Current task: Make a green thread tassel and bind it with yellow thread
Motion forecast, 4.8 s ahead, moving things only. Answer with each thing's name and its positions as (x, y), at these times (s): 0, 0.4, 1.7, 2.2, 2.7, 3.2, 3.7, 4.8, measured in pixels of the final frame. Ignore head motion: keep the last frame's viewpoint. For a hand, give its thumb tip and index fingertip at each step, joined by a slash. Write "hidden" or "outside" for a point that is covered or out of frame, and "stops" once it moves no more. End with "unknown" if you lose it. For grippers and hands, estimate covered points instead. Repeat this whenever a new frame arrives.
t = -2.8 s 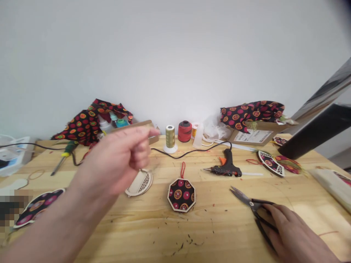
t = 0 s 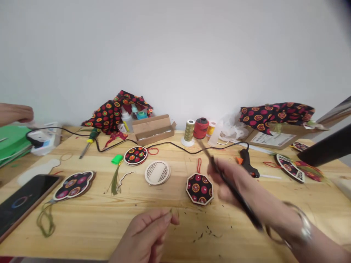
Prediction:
black-handled scissors: (228, 184) (218, 243) (268, 234) (292, 221) stops
green thread bundle: (171, 213) (183, 215) (175, 205) (187, 209) (194, 222) (192, 218) (195, 221) (186, 209)
left hand: (174, 210)/(178, 220) (186, 216)/(185, 233) (177, 208)/(180, 213) (189, 211)/(194, 221) (198, 221)/(194, 242) (190, 217)/(189, 234) (198, 224)/(201, 228) (189, 214)/(187, 218)
right hand: (208, 186)/(208, 178) outside (277, 255)/(278, 252) (245, 218)/(236, 202) (192, 231)/(188, 216) (198, 214)/(199, 225) (202, 212)/(203, 223) (227, 192)/(222, 195)

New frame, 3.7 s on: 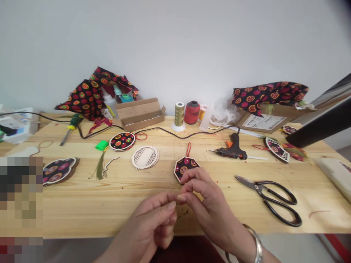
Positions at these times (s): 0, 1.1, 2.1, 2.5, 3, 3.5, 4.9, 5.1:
green thread bundle: (177, 200) (169, 191) (167, 190) (177, 203) (167, 193) (168, 184) (176, 186) (180, 189)
octagonal fabric ornament with red loop: (186, 169) (186, 169) (186, 169) (186, 169) (184, 169) (194, 161) stops
left hand: (179, 203)/(182, 206) (171, 195)/(170, 198) (166, 192)/(171, 198) (176, 202)/(182, 209) (165, 195)/(172, 202) (167, 185)/(174, 190) (179, 186)/(183, 194) (181, 190)/(184, 205)
right hand: (184, 192)/(184, 201) (213, 174)/(208, 177) (214, 182)/(212, 188) (200, 205)/(200, 216) (190, 188)/(175, 178) (191, 177)/(182, 172) (184, 209)/(183, 220) (188, 192)/(186, 203)

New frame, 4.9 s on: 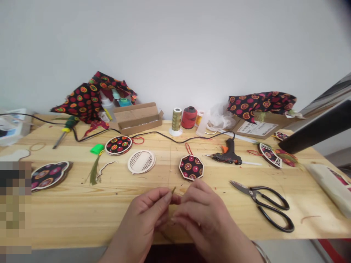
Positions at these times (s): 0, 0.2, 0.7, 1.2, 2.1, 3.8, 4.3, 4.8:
green thread bundle: (172, 192) (176, 195) (177, 197) (176, 195) (171, 203) (103, 142) (104, 148) (106, 155)
thin yellow binding thread: hidden (180, 198) (181, 190) (177, 194) (172, 189) (134, 140) hidden hidden
left hand: (175, 192)/(179, 200) (177, 196)/(180, 212) (178, 197)/(182, 211) (175, 197)/(177, 213) (173, 202)/(179, 210) (106, 142)/(112, 145) unknown
right hand: (179, 215)/(178, 227) (183, 198)/(181, 209) (184, 194)/(184, 204) (179, 195)/(176, 193) (175, 190)/(177, 199) (142, 136)/(140, 143) (180, 65)/(176, 71) (195, 155)/(178, 154)

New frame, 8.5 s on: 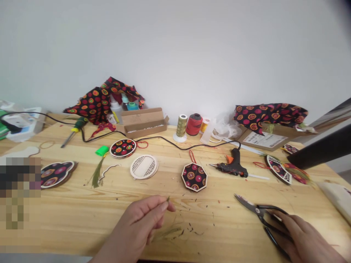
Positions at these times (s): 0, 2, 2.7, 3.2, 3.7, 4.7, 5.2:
black-handled scissors: (266, 218) hidden (273, 221) stops
green thread bundle: (167, 201) (134, 180) (152, 200) (155, 201) (157, 201) (163, 199) (171, 207)
left hand: (170, 201)/(174, 214) (139, 188)/(140, 183) (156, 207)/(157, 209) unknown

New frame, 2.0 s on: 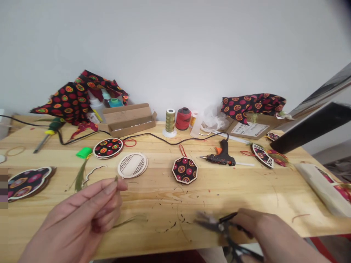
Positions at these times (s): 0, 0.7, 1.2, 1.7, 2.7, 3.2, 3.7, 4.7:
green thread bundle: (116, 180) (138, 198) (141, 198) (145, 198) (150, 195) (159, 202) (155, 193) (165, 208)
thin yellow binding thread: hidden hidden hidden hidden hidden (164, 196) (165, 199) (167, 205)
left hand: (121, 187)/(124, 183) (143, 204)/(145, 206) unknown

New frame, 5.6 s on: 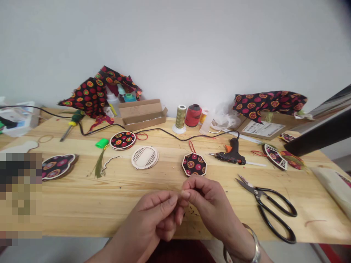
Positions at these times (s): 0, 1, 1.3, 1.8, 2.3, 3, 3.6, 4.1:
green thread bundle: (179, 196) (169, 187) (158, 178) (159, 185) (167, 178) (180, 187) (183, 198) (184, 191)
left hand: (179, 195)/(187, 210) (169, 189)/(173, 190) (158, 177)/(161, 167) (155, 176)/(156, 162) (141, 170)/(139, 168) unknown
right hand: (182, 190)/(185, 201) (185, 176)/(178, 177) (165, 179)/(152, 171) (166, 190)/(159, 200) (189, 181)/(188, 191) (191, 188)/(190, 199) (190, 195)/(186, 208) (199, 184)/(191, 183)

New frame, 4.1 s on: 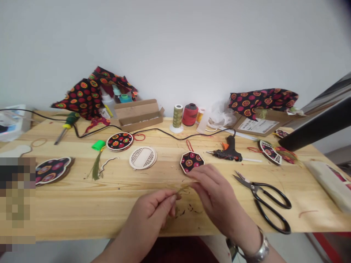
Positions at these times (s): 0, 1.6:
black-handled scissors: (262, 197) (206, 217)
green thread bundle: (182, 189) (168, 187)
left hand: (176, 195)/(181, 207) (167, 187)/(173, 198)
right hand: (196, 182)/(189, 181) (203, 243)/(207, 233)

